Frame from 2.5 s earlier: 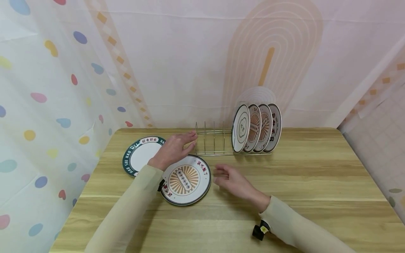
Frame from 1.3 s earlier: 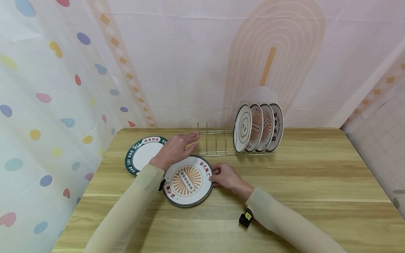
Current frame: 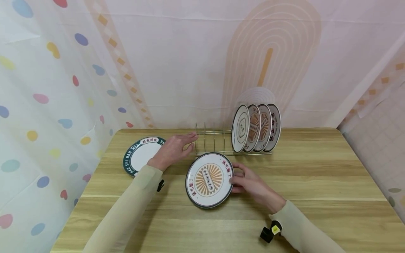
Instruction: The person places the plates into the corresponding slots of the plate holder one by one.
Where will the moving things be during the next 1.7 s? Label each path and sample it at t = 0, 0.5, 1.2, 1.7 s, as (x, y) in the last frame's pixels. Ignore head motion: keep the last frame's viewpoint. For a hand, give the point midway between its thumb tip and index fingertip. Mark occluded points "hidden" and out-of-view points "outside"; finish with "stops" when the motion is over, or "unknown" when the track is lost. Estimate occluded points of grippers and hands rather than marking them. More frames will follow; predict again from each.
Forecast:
white plate with orange sunburst: (210, 180) (217, 178) (224, 170) hidden
right hand: (220, 173) (226, 171) (234, 167) unknown

